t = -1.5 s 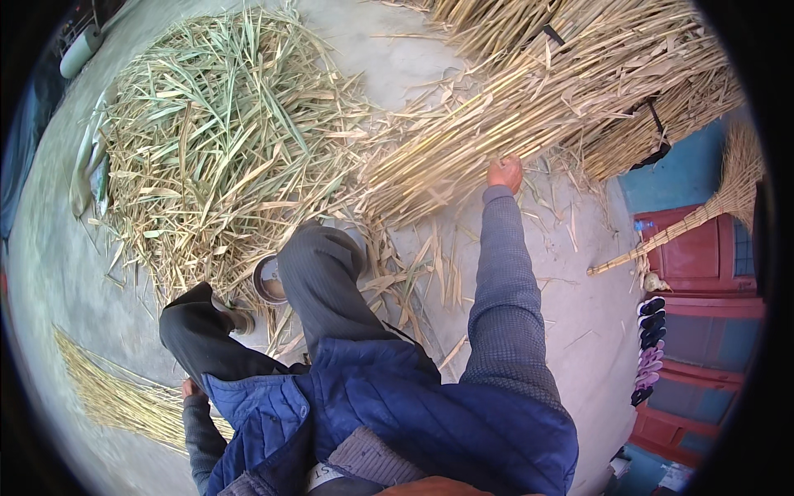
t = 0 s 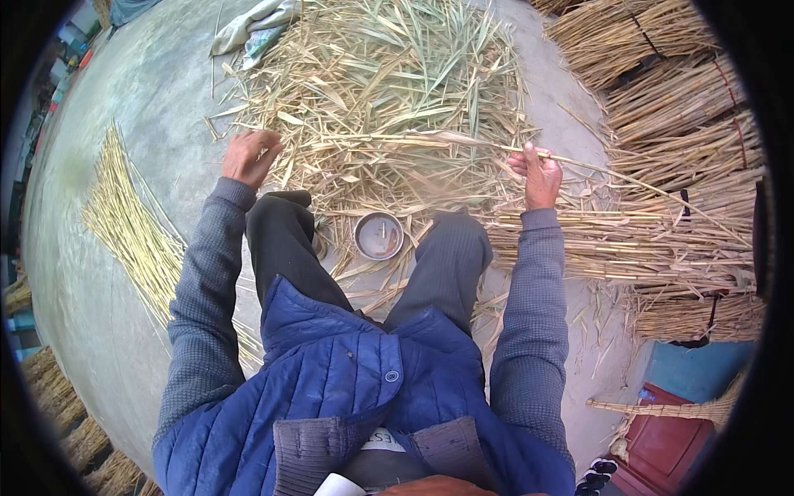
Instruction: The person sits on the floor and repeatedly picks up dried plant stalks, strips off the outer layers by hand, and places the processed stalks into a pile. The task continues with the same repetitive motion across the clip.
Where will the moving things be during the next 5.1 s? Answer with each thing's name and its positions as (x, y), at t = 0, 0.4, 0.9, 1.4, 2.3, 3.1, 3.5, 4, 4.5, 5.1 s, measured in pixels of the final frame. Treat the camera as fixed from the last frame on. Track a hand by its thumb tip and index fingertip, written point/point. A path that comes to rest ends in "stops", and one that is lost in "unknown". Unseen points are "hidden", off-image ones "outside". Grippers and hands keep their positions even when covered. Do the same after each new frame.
long dried reed stalk with green leafy tip: (509, 149) (469, 123) (464, 123) (475, 125) (470, 132) (471, 128) (467, 134) (449, 128) (465, 128) (437, 118)
left hand: (278, 151)/(274, 144) (317, 126)/(312, 116) (254, 90)/(252, 93) (378, 136)/(379, 117) (369, 129)/(366, 124) (385, 113)/(381, 115) (314, 64)/(311, 66) (343, 105)/(339, 110) (357, 100)/(350, 89) (369, 128)/(367, 114)
right hand: (531, 144)/(526, 152) (501, 114)/(497, 127) (496, 111)/(493, 127) (448, 110)/(450, 126) (435, 117)/(436, 126) (460, 119)/(459, 122) (459, 124)/(458, 127) (450, 121)/(450, 124) (428, 117)/(427, 120) (433, 109)/(432, 111)

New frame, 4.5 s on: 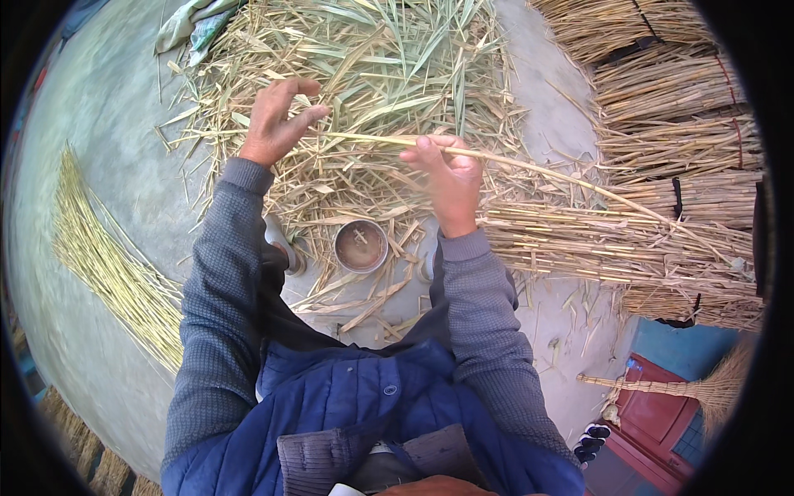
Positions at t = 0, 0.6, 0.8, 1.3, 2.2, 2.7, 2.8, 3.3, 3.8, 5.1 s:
long dried reed stalk with green leafy tip: (469, 153) (433, 137) (417, 138) (420, 141) (422, 140) (413, 142) (415, 145) (409, 143) (408, 144) (441, 141)
left hand: (325, 114)/(314, 98) (343, 148)/(339, 129) (367, 148)/(366, 136) (342, 149)/(338, 134) (330, 140)/(321, 132) (363, 142)/(361, 136) (339, 115)/(337, 113) (324, 145)/(318, 129) (284, 93)/(282, 93) (376, 143)/(372, 135)

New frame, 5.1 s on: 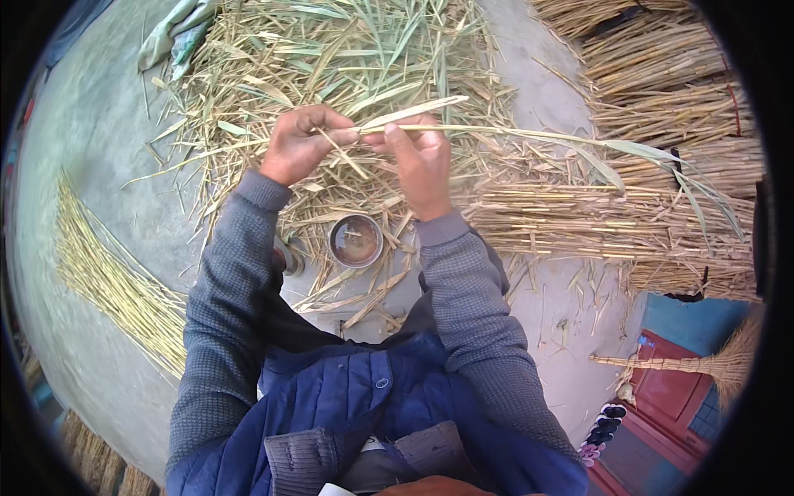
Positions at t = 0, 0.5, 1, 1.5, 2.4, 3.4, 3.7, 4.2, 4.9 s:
long dried reed stalk with green leafy tip: (416, 128) (379, 124) (384, 126) (377, 120) (373, 109) (367, 127) (362, 129) (354, 127) (347, 118)
left hand: (351, 137)/(346, 129) (326, 128)/(323, 123) (204, 86)/(205, 87) (308, 127)/(306, 122) (308, 122)/(297, 116) (356, 138)/(347, 124) (301, 101)/(298, 100) (356, 128)/(349, 115) (320, 113)/(308, 96)
right hand: (387, 126)/(385, 126) (415, 123)/(410, 117) (439, 122)/(437, 117) (423, 124)/(424, 113) (422, 118)/(411, 112) (417, 122)/(416, 119) (424, 122)/(423, 118) (392, 119)/(391, 118) (401, 114)/(399, 116)

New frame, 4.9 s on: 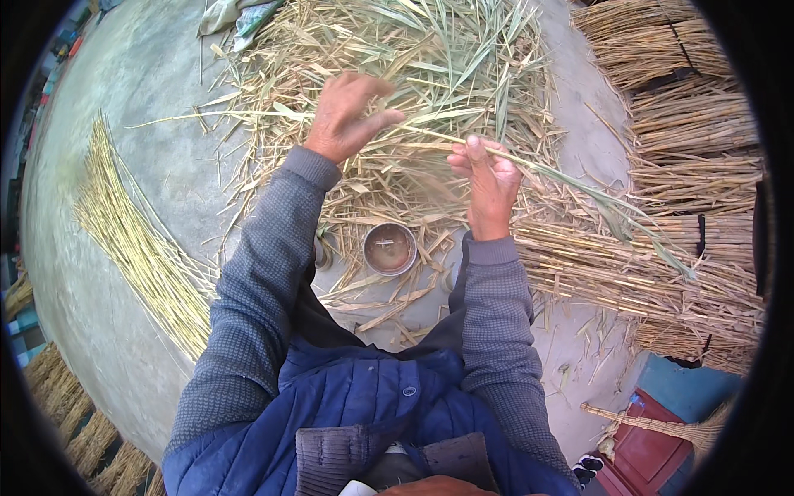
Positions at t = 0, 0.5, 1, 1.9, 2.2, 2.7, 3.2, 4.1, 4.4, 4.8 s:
long dried reed stalk with green leafy tip: (422, 130) (417, 129) (415, 140) (399, 128) (413, 142) (405, 140) (393, 139) (399, 134) (402, 140) (381, 130)
left hand: (397, 119)/(388, 100) (378, 129)/(369, 120) (417, 118)/(413, 114) (370, 132)/(362, 123) (370, 144)/(364, 133) (436, 148)/(432, 141) (343, 82)/(330, 67) (432, 147)/(427, 136) (427, 108)/(422, 105) (340, 87)/(323, 72)
right hand: (476, 139)/(470, 140) (492, 148)/(492, 137) (478, 146)/(477, 144) (494, 146)/(491, 148) (494, 146)/(491, 146) (473, 146)/(470, 144) (478, 146)/(476, 144) (483, 145)/(480, 139) (476, 147)/(472, 144) (492, 150)/(490, 145)

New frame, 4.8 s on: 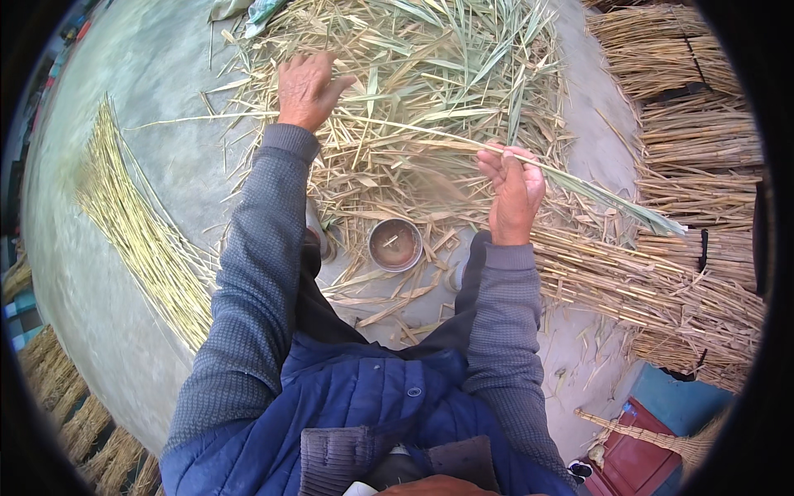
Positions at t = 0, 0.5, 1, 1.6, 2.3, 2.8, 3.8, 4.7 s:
long dried reed stalk with green leafy tip: (397, 125) (399, 133) (306, 128) (145, 206) hidden hidden hidden hidden
long dried reed stalk: hidden hidden hidden hidden hidden hidden (616, 306) (598, 210)
left hand: (356, 78)/(339, 62) (417, 141)/(411, 133) (409, 148)/(400, 140) (201, 235)/(198, 237) (266, 202)/(260, 192) (382, 251)/(385, 247) (379, 184)/(379, 166) (409, 181)/(401, 150)
right hand: (509, 153)/(506, 147) (481, 145)/(485, 142) (481, 165)/(492, 162) (493, 136)/(510, 123) (515, 160)/(529, 145) (481, 210)/(501, 177) (597, 291)/(600, 297) (617, 213)/(615, 210)

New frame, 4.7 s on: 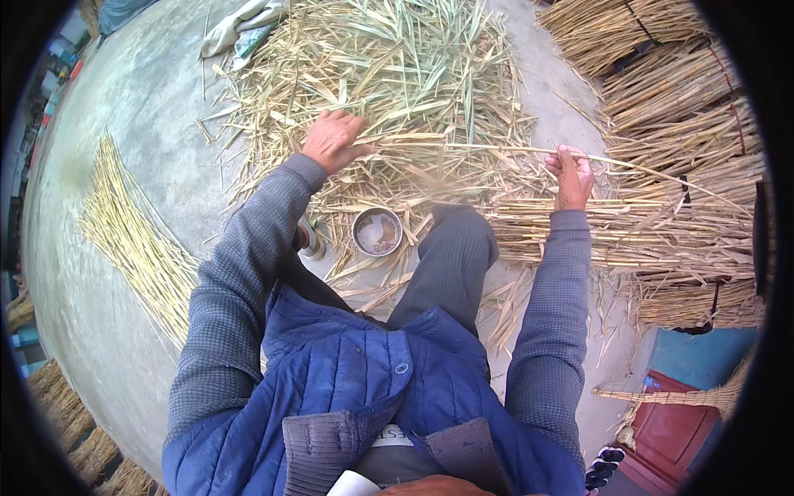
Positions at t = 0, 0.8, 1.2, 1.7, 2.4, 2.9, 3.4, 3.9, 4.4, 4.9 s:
long dried reed stalk: (546, 151) (475, 121) (439, 120) (446, 110) (465, 105) (478, 104) (439, 116) (446, 113) (450, 119) (455, 118)
left hand: (371, 150)/(362, 128) (299, 98)/(293, 97) (362, 130)/(360, 122) (346, 111)/(345, 109) (267, 103)/(257, 100) (255, 133)/(248, 131) (368, 128)/(363, 120) (365, 131)/(360, 120) (370, 98)/(368, 94) (338, 100)/(333, 102)
right hand: (562, 148)/(563, 148) (472, 117)/(475, 117) (411, 113)/(415, 115) (437, 101)/(436, 108) (491, 98)/(492, 103) (513, 100)/(514, 104) (402, 112)/(405, 114) (430, 108)/(428, 109) (428, 112)/(428, 115) (450, 111)/(448, 114)

